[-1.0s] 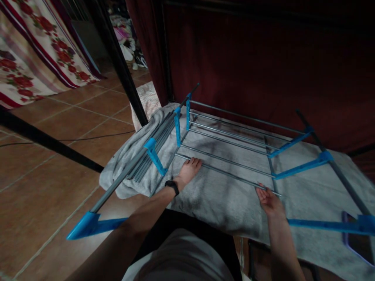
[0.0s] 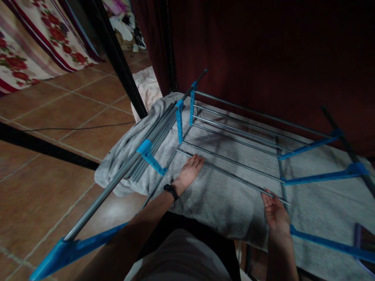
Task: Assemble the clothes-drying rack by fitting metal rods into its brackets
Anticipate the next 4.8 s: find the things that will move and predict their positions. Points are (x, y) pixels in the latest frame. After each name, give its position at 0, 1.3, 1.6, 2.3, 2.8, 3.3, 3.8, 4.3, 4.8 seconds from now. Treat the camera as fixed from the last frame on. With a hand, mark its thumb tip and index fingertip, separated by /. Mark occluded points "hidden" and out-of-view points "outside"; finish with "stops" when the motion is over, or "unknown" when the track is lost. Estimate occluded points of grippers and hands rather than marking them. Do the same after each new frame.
grey metal rod: (227, 173) (220, 171) (223, 172) (226, 168) (229, 167) (229, 165) (227, 166) stops
right hand: (272, 195)/(274, 195) (275, 192)/(276, 195) (276, 190)/(278, 194) (286, 176)/(287, 182) (291, 169)/(292, 174) (294, 166)/(296, 172) (287, 168)/(290, 172) (282, 169)/(284, 173) (284, 168)/(284, 174)

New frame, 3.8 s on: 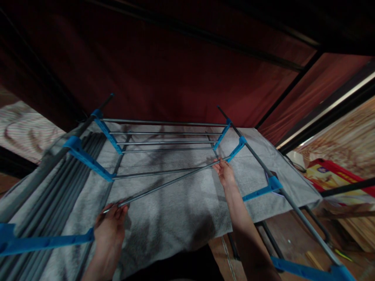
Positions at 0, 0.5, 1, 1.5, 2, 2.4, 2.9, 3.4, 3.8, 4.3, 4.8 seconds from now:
grey metal rod: (175, 180) (173, 181) (173, 181) (171, 174) (169, 167) (168, 167) (166, 167) (166, 167) (167, 167) (167, 167) (171, 168)
left hand: (121, 205)/(112, 206) (118, 203)/(109, 206) (119, 203)/(111, 205) (111, 178)/(111, 183) (118, 164)/(115, 171) (118, 163)/(120, 173) (119, 165)/(122, 174) (120, 172)/(121, 178) (112, 174)/(102, 173) (112, 171)/(111, 169) (113, 176)/(110, 170)
right hand: (218, 157)/(220, 159) (216, 159)/(218, 162) (216, 159)/(218, 163) (214, 166)/(214, 169) (193, 170)/(193, 164) (179, 173)/(176, 166) (129, 168)/(119, 167) (107, 173)/(106, 175) (106, 175)/(109, 173) (106, 173)/(107, 173) (113, 176)/(112, 178)

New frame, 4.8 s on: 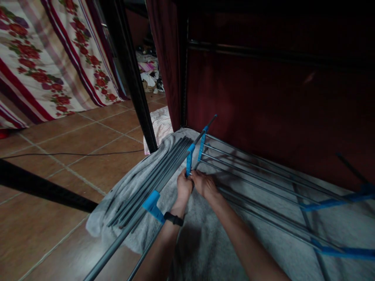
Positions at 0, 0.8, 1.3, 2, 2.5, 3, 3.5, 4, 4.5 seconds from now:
left hand: (192, 177)/(192, 171) (191, 178)/(192, 172) (189, 175)/(190, 172) (256, 166)/(268, 160) (248, 157)/(263, 158) stops
right hand: (192, 177)/(190, 177) (192, 177)/(189, 179) (193, 180)/(192, 173) (324, 203)/(345, 204) unknown

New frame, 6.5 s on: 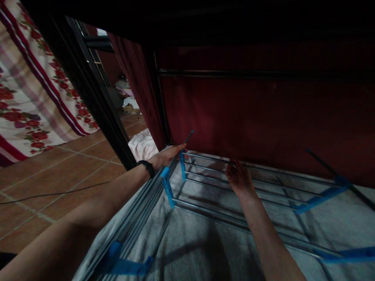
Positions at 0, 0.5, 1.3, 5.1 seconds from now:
left hand: (190, 145)/(186, 150) (191, 150)/(188, 150) (193, 152)/(190, 149) unknown
right hand: (233, 157)/(233, 161) (233, 157)/(234, 162) (234, 157)/(234, 162) outside

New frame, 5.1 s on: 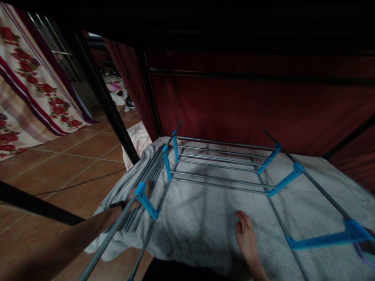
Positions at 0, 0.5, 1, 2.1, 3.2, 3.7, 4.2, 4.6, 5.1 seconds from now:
grey metal rod: hidden hidden (130, 152) (243, 181) (215, 203) (225, 205) (223, 201) (220, 204) (213, 199)
right hand: (237, 223)/(234, 217) (237, 224)/(233, 216) (237, 221)/(232, 214) (235, 220)/(232, 213) (267, 207)/(273, 211) unknown

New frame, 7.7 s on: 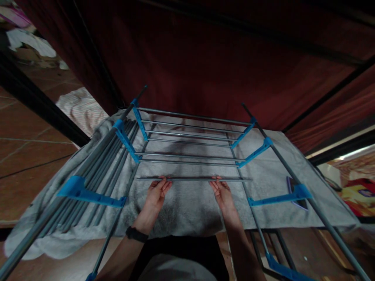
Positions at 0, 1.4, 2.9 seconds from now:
grey metal rod: (193, 180) (182, 180) (194, 175)
left hand: (168, 179)/(161, 182) (207, 181)/(202, 179) (188, 176)/(193, 175)
right hand: (217, 180)/(219, 180) (218, 181)/(220, 178) (232, 180)/(233, 176)

